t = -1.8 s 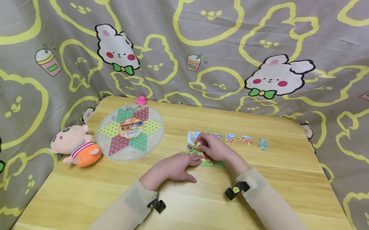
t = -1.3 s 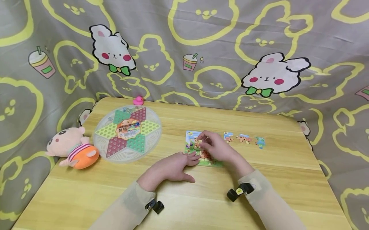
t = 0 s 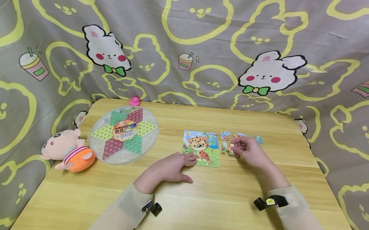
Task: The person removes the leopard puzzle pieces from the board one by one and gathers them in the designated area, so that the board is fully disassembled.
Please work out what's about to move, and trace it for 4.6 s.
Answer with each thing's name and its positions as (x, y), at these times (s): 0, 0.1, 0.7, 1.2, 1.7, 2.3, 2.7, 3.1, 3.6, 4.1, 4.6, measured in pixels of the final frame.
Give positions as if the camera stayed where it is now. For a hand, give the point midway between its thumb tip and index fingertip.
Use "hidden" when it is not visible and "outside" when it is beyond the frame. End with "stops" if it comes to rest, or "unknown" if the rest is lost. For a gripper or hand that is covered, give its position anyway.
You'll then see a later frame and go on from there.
right hand: (233, 148) (232, 148) (231, 148) (231, 148) (230, 148) (229, 146) (216, 145) (204, 146) stops

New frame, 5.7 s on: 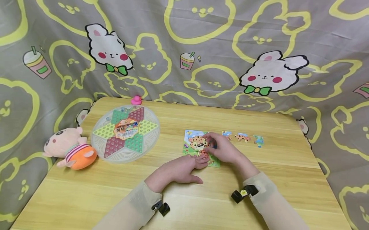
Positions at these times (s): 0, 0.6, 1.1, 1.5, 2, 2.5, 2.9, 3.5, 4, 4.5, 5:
puzzle piece with leopard face: (201, 146) (201, 145) (206, 145) (222, 145) (241, 149) (246, 151) stops
right hand: (203, 144) (204, 141) (210, 139) (226, 141) (245, 144) (249, 146) (247, 146) (248, 149) (247, 147) (225, 144) (213, 147)

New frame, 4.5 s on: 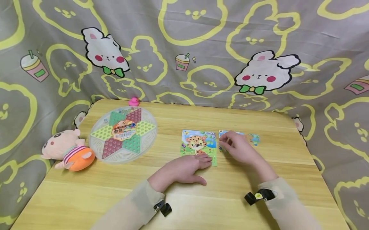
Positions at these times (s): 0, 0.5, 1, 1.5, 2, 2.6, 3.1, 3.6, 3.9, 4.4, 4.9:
blue and green puzzle piece: (210, 147) (210, 147) (210, 145) (209, 146) (210, 145) (211, 144) (222, 137) (242, 142) (251, 144) (257, 149) (258, 151)
right hand: (221, 143) (210, 146) (211, 147) (210, 146) (211, 147) (212, 145) (227, 136) (247, 140) (255, 142) (263, 146) (263, 150)

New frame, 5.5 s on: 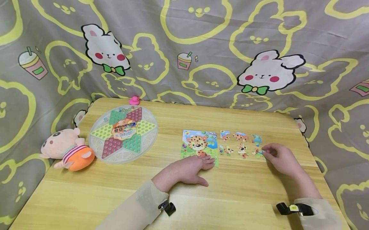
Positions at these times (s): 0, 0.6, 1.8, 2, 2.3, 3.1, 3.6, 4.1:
left hand: (212, 176) (213, 176) (200, 170) stops
right hand: (264, 152) (265, 150) (234, 144) (231, 144) (229, 145) (217, 147) (199, 148) (190, 152)

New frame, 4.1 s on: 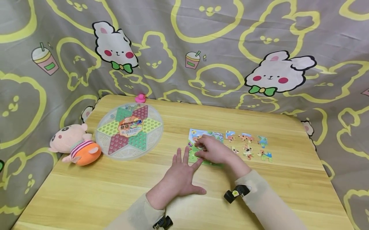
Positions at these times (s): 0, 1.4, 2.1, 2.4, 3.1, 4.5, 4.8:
green grass corner puzzle piece: (194, 157) (200, 148) (228, 156) (234, 163) (235, 167) stops
right hand: (196, 151) (203, 145) (230, 150) (234, 159) (234, 161) (218, 153) (217, 153)

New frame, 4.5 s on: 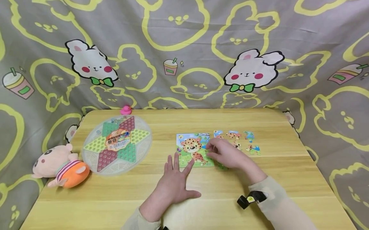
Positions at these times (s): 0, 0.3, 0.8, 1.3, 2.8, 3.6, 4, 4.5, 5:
puzzle piece with leopard body: (197, 160) (197, 160) (197, 160) (197, 160) (196, 158) (196, 156) (199, 154) (216, 152) (230, 155)
right hand: (207, 153) (205, 153) (206, 153) (205, 153) (193, 158) (194, 156) (200, 152) (217, 150) (232, 153)

